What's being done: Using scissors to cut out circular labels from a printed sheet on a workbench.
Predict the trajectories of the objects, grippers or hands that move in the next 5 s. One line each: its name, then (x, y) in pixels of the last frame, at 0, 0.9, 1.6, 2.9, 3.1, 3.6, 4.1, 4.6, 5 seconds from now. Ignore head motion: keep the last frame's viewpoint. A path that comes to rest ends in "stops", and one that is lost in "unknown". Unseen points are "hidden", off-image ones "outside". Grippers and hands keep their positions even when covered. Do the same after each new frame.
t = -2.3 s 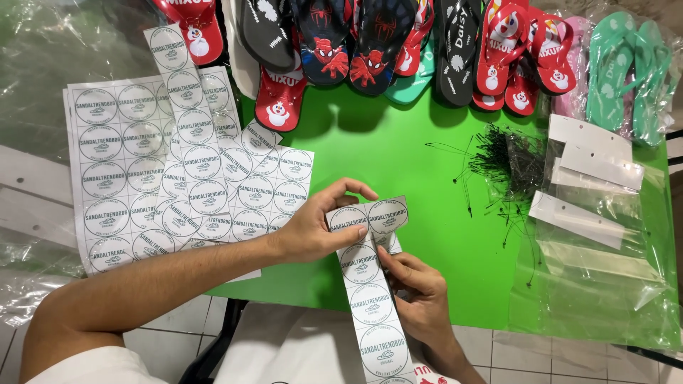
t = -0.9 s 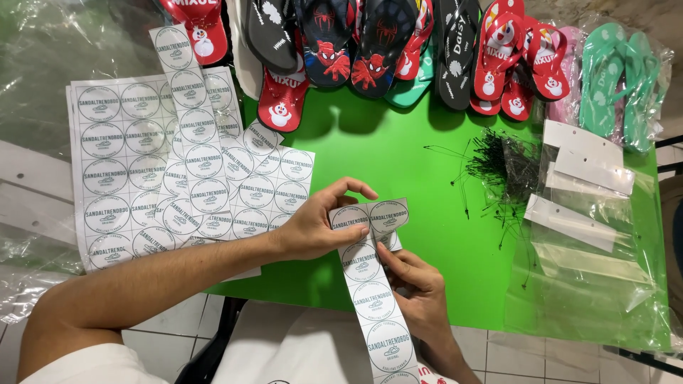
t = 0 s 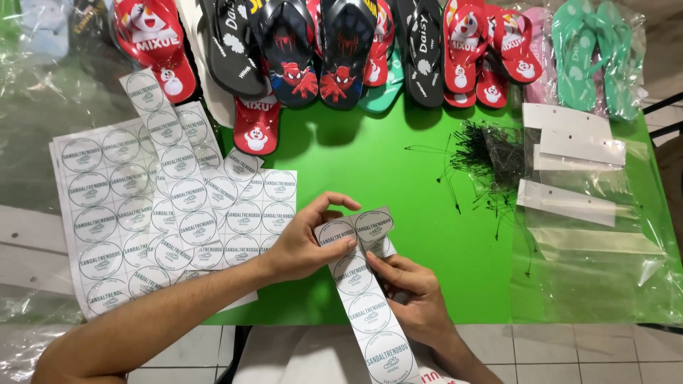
strip of circular printed labels: (364, 293) (357, 276) (357, 279) stops

